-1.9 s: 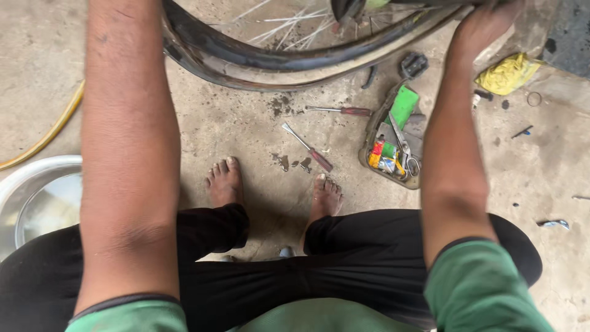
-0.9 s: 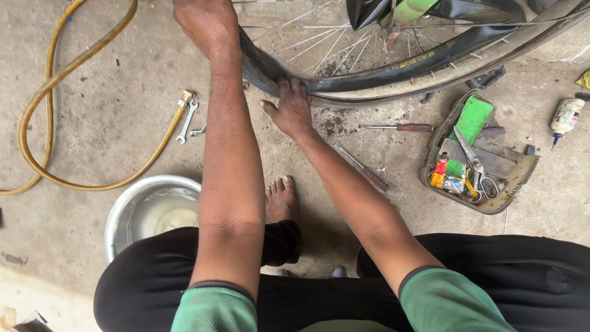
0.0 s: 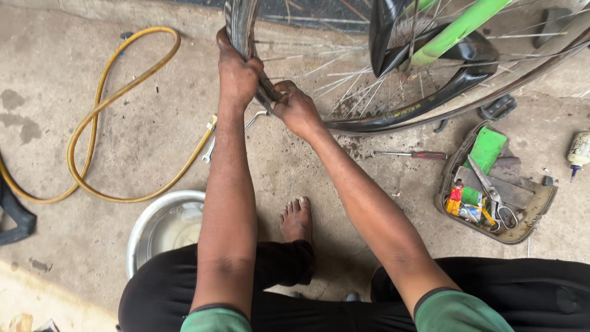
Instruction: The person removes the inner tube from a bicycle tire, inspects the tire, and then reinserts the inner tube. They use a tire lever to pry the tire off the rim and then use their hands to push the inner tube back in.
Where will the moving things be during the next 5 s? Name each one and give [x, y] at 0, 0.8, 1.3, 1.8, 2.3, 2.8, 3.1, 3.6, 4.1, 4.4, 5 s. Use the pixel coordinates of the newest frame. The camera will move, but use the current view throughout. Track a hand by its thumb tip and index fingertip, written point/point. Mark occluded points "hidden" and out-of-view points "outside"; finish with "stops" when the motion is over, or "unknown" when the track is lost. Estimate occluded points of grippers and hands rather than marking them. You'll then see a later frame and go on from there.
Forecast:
bicycle wheel with black tire: [387, 60] [392, 52] [395, 32] [385, 13] [386, 16] [376, 20] [384, 18] [388, 25] [370, 75] [382, 67] [378, 53]
black inner tube: [415, 110] [427, 103] [451, 87] [444, 65] [391, 103] [406, 87] [388, 109] [427, 109] [400, 126] [404, 129] [402, 122]
left hand: [250, 64]/[228, 27] [255, 67]/[225, 33] [256, 79]/[265, 73] [258, 88]/[261, 85] outside/[236, 10] [258, 4]/outside [255, 12]/outside [251, 58]/[222, 37] [263, 58]/[223, 52] [261, 37]/[216, 26] [263, 26]/[229, 16]
right hand: [272, 111]/[275, 96] [260, 102]/[254, 97] [327, 116]/[330, 115] [401, 56]/[399, 71] [399, 54]/[397, 72] [423, 61]/[442, 54] [391, 101]/[397, 98] [423, 91]/[430, 95] [351, 120]/[373, 100] [286, 114]/[304, 84] [280, 105]/[297, 80]

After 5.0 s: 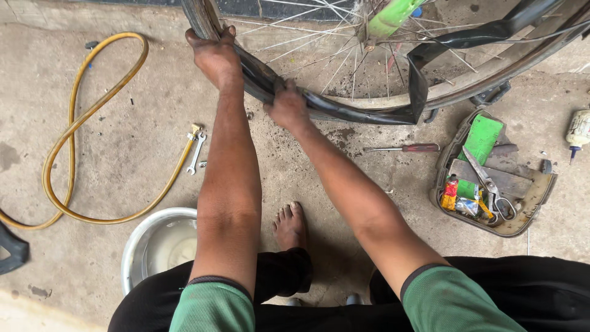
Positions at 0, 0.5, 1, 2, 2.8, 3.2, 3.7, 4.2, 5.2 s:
bicycle wheel with black tire: [360, 41] [356, 40] [359, 39] [383, 12] [375, 20] [371, 30] [353, 52] [353, 62] [323, 91]
black inner tube: [392, 115] [391, 117] [392, 110] [411, 129] [411, 129] [411, 129] [384, 125] [388, 117] [374, 111]
left hand: [230, 24]/[190, 16] [223, 76]/[189, 43] [232, 81]/[195, 63] outside outside [213, 23]/[186, 30] [210, 73]/[190, 59] [215, 84]/[217, 72] [225, 94]/[210, 84]
right hand: [261, 107]/[276, 78] [252, 112]/[260, 99] [234, 126]/[222, 101] [242, 47]/[233, 30] outside [319, 19]/[313, 19] [253, 138]/[252, 101] [235, 131]/[242, 109] [306, 145]/[300, 129]

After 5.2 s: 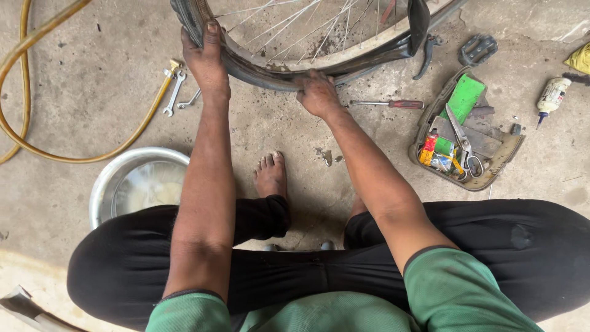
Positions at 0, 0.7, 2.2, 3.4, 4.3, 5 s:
bicycle wheel with black tire: [318, 32] [326, 20] outside [320, 43] [347, 25] outside
black inner tube: [369, 60] [365, 57] [371, 55] [347, 86] [375, 90] [413, 72]
left hand: [214, 16]/[195, 6] [216, 8]/[189, 11] [216, 50]/[225, 36] outside [223, 23]/outside outside
right hand: [295, 94]/[290, 77] [263, 81]/[258, 67] [296, 94]/[297, 84] [271, 102]/[293, 69] [264, 92]/[261, 67] [237, 47]/[216, 20]

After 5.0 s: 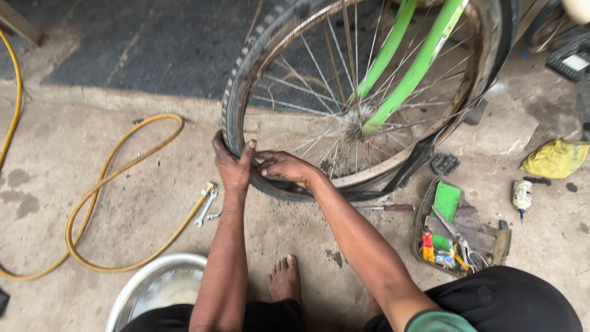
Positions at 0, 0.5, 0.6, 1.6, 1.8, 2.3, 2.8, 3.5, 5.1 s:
bicycle wheel with black tire: [360, 106] [365, 105] [364, 108] [361, 122] [362, 121] [362, 125] [365, 123] [353, 145] [337, 127]
black inner tube: [392, 184] [397, 183] [395, 183] [396, 181] [392, 182] [393, 183] [392, 187] [375, 196] [348, 196]
left hand: [254, 139]/[221, 126] [263, 83]/[234, 77] [264, 85]/[240, 79] [254, 85]/[244, 77] [258, 85]/[243, 73] [260, 90]/[253, 81] [255, 85]/[228, 79] [276, 162]/[248, 164] [255, 158]/[230, 146]
right hand: [261, 175]/[246, 159] [252, 158]/[240, 147] [256, 158]/[244, 144] [264, 188]/[258, 181] [259, 163]/[256, 148] [245, 166]/[245, 149] [236, 159]/[243, 150] [300, 193]/[300, 176] [263, 186]/[261, 184]

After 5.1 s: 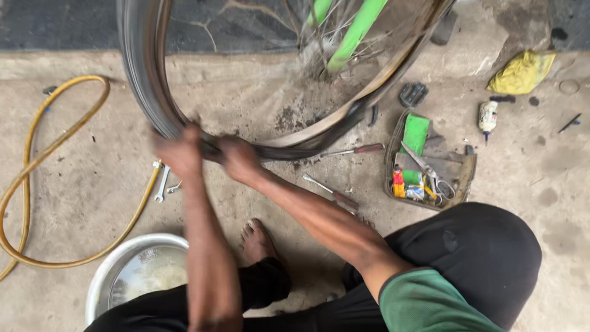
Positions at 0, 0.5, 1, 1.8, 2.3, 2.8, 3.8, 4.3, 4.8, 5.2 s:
bicycle wheel with black tire: [290, 65] hidden hidden [312, 64] [324, 51] [326, 34] [317, 39] [317, 42] [318, 46] [319, 48]
black inner tube: [313, 143] [306, 150] [298, 159] [286, 146] [285, 134] [300, 131] [253, 139] [241, 148] [290, 147] [300, 142]

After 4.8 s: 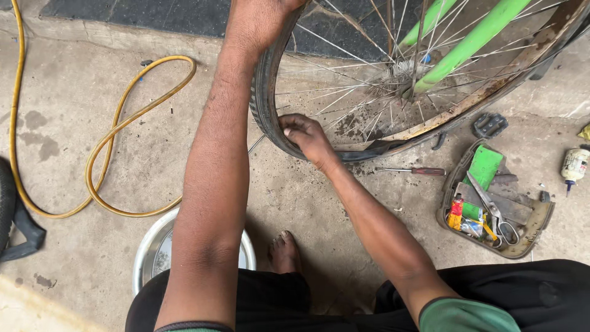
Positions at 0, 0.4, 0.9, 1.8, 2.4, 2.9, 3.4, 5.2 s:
bicycle wheel with black tire: [414, 60] [414, 62] [413, 55] [409, 61] [405, 64] [373, 95] [349, 119] hidden
black inner tube: [355, 154] [370, 150] [332, 153] [339, 159] [339, 159] [339, 159] [339, 159] hidden
right hand: [286, 134]/[280, 128] [284, 116]/[273, 104] [290, 48]/[286, 28] [275, 63]/[274, 39] [266, 62]/[273, 41] [352, 164]/[359, 165] [412, 170]/[411, 162] [343, 90]/[341, 103]

